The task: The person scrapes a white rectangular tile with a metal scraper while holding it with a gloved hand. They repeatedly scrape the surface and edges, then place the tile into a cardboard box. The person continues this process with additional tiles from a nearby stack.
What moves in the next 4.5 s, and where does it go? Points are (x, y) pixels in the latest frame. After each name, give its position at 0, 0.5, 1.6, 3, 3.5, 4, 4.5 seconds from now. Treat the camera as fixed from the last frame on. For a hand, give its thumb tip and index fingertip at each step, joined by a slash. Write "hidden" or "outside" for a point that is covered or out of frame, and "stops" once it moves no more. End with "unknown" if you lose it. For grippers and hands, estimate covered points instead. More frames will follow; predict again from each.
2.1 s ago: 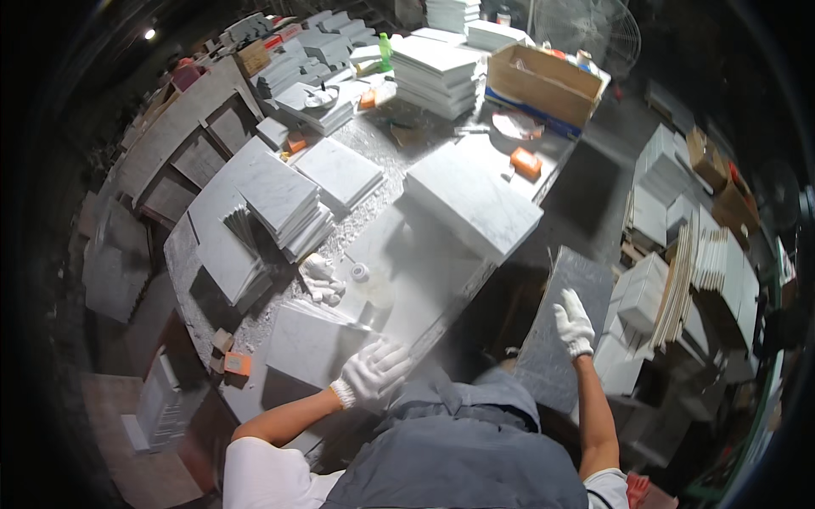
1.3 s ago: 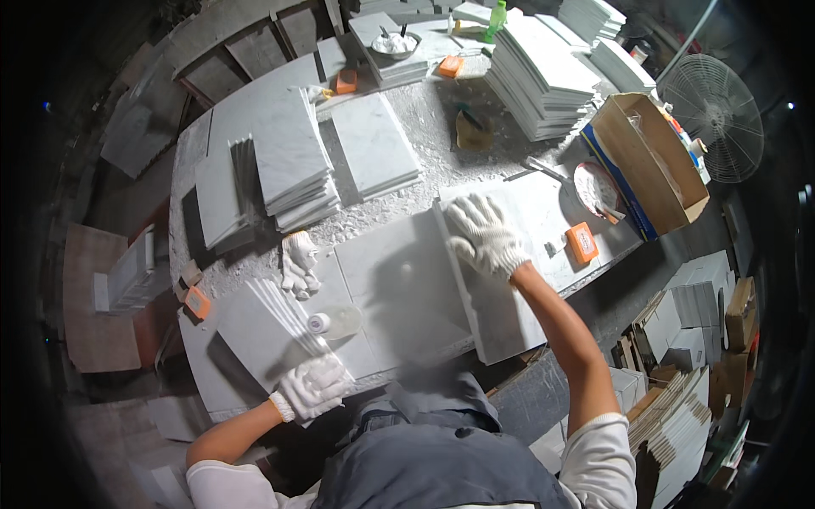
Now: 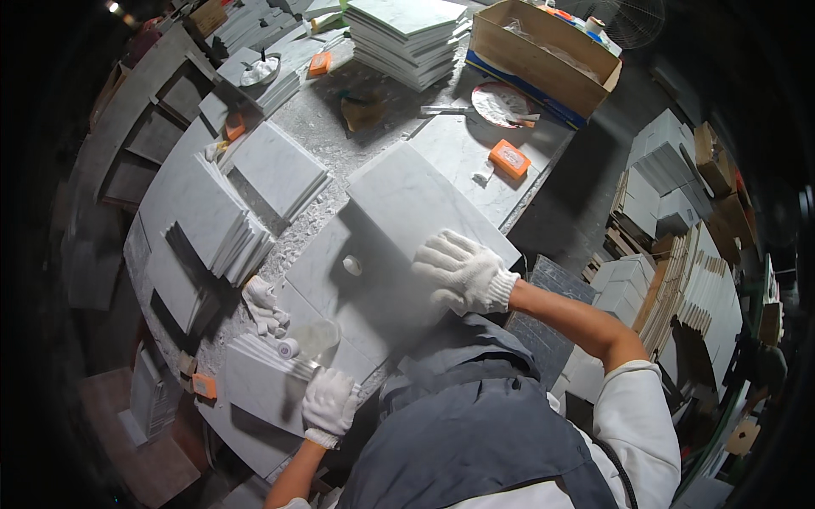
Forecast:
left hand: (357, 397)/(351, 382) (355, 395)/(348, 385) (354, 397)/(344, 396) (356, 385)/(348, 385) (363, 391)/(356, 382) (405, 348)/(395, 335) (441, 301)/(424, 286)
right hand: (436, 300)/(420, 268) (409, 243)/(400, 220) (388, 210)/(369, 182) (434, 306)/(415, 288) (435, 314)/(414, 296) (457, 334)/(444, 317) (500, 336)/(481, 328)

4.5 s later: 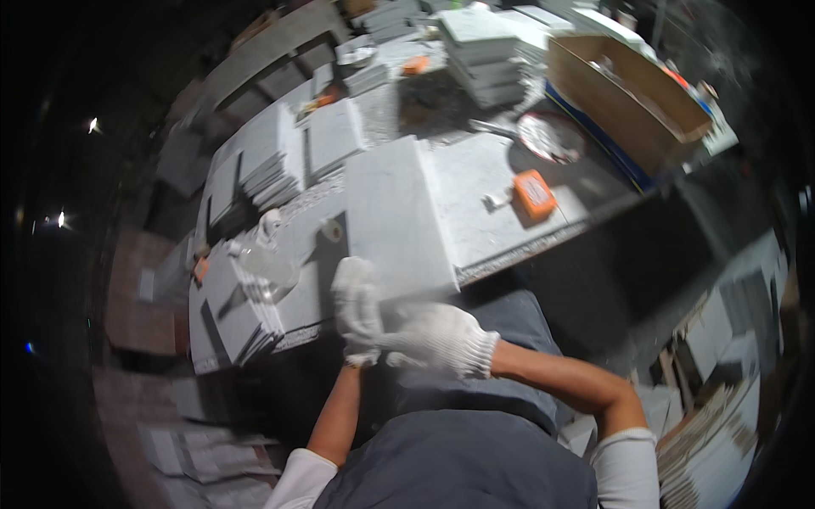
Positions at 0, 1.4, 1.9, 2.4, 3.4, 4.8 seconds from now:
flat metal scraper blade: (563, 153) (563, 153) (563, 153) (563, 153) (567, 156) (581, 140)
left hand: (360, 288)/(355, 267) (360, 291)/(356, 271) (336, 293)/(340, 266) (340, 291)/(340, 264) (339, 299)/(340, 282) (339, 299)/(341, 284)
right hand: (396, 362)/(386, 342) (544, 293)/(541, 289) (592, 186)/(604, 180) (477, 267)/(487, 245) (578, 148)/(586, 142) (597, 130)/(593, 124)

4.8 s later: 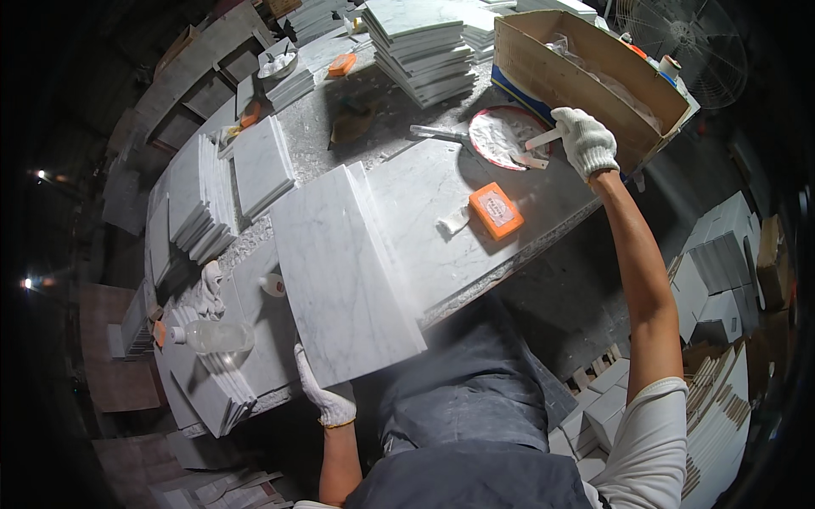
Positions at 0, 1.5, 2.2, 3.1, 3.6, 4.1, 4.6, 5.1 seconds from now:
flat metal scraper blade: (545, 137) (517, 147) (506, 158) (419, 181) (371, 207) (376, 196) (432, 267) (453, 302)
left hand: (302, 358)/(300, 339) (263, 289)/(266, 289) (281, 282)/(271, 288) (275, 278)/(269, 285) (281, 277)/(269, 281) (286, 274)/(271, 275) (331, 248)/(313, 231) (301, 272)/(285, 259)
right hand: (562, 124)/(557, 117) (536, 153)/(536, 148) (521, 160)/(520, 159) (447, 181)/(445, 175) (394, 214)/(398, 199) (403, 209)/(409, 190) (447, 293)/(433, 286) (463, 319)/(457, 325)

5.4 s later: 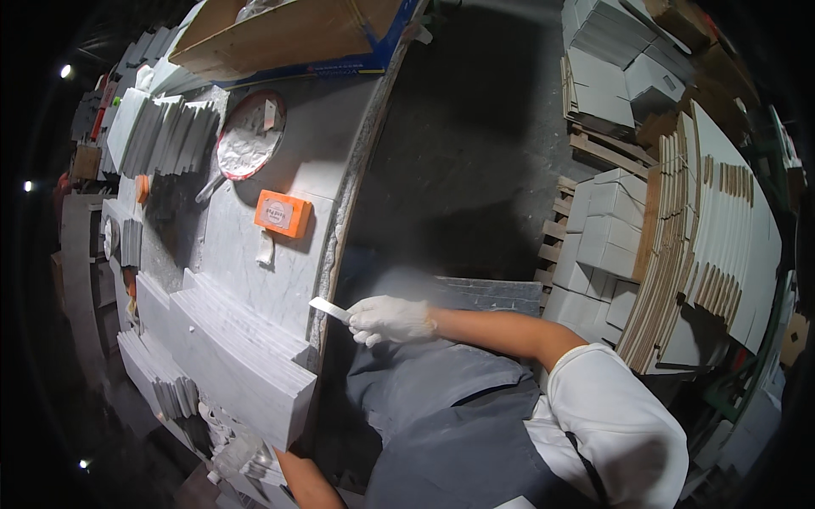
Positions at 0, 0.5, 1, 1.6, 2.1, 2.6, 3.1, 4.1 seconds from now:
flat metal scraper blade: (331, 309) (355, 282) (232, 278) (199, 323) (198, 328) (207, 332) (209, 332) (244, 291)
small translucent glue bottle: hidden hidden (235, 396) (235, 395) (235, 396) (235, 396) (234, 396) (184, 368)
left hand: (230, 385)/(222, 383) (230, 385)/(227, 385) (229, 388)/(229, 390) (232, 386)/(232, 390) (232, 387)/(233, 389) (232, 388)/(235, 390) (231, 387)/(233, 392) (190, 364)/(164, 363)
right hand: (348, 321)/(347, 329) (363, 300)/(365, 306) (245, 300)/(244, 292) (213, 328)/(194, 313) (213, 329)/(199, 321) (223, 336)/(209, 324) (228, 337)/(213, 324) (269, 300)/(247, 288)

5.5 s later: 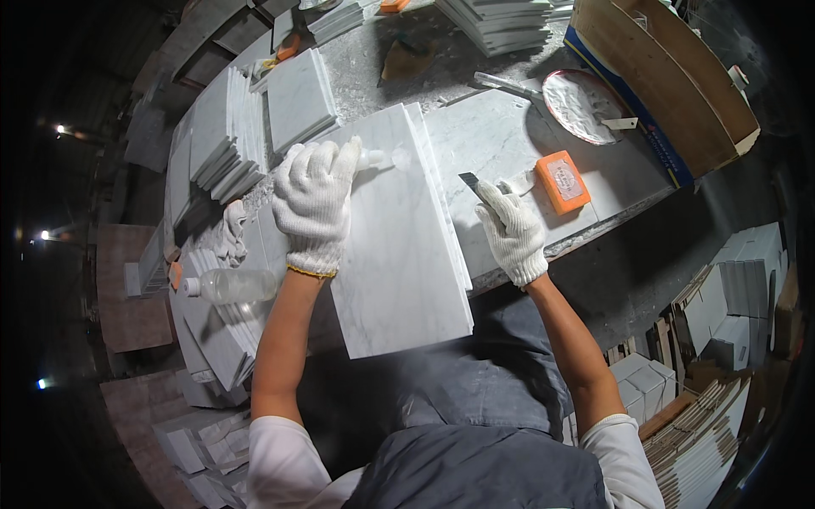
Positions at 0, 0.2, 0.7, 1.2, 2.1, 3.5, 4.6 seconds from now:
flat metal scraper blade: (472, 185) (472, 184) (473, 184) (472, 184) (471, 183) (448, 173) (513, 245)
left hand: (343, 172)/(352, 143) (345, 169)/(353, 142) (339, 171)/(352, 139) (340, 176)/(355, 141) (335, 178)/(354, 142) (417, 174)/(435, 143) (379, 218)/(377, 171)
right hand: (482, 212)/(482, 186) (480, 212)/(481, 186) (480, 212)/(481, 186) (481, 212)/(482, 186) (481, 211)/(482, 186) (459, 200)/(454, 170) (504, 267)/(529, 244)

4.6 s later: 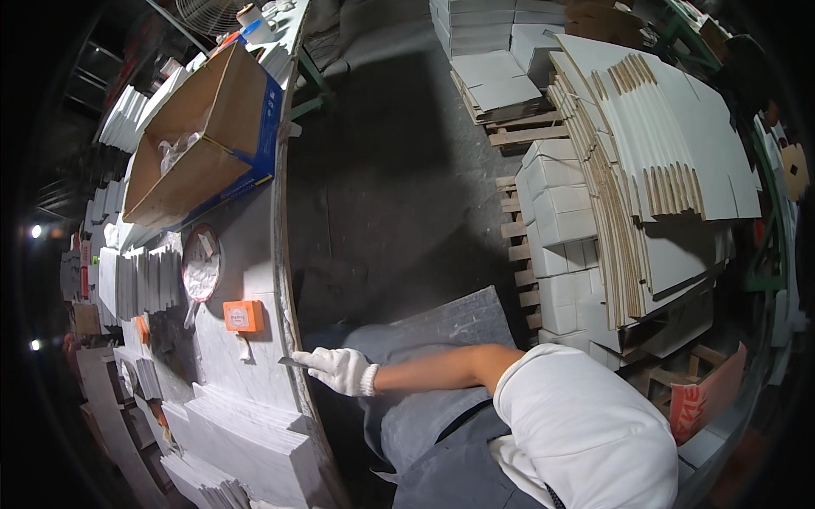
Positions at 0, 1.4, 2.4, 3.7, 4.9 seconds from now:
flat metal scraper blade: (292, 363) (320, 355) (319, 356) (229, 359) (208, 416)
left hand: (238, 453)/(212, 441) (245, 428)/(208, 427) (246, 431)/(215, 424) (227, 431)/(208, 431) (278, 458)/(250, 455)
right hand: (311, 372)/(293, 350) (338, 362)/(318, 350) (335, 364)/(317, 350) (239, 365)/(236, 349) (210, 405)/(202, 404)

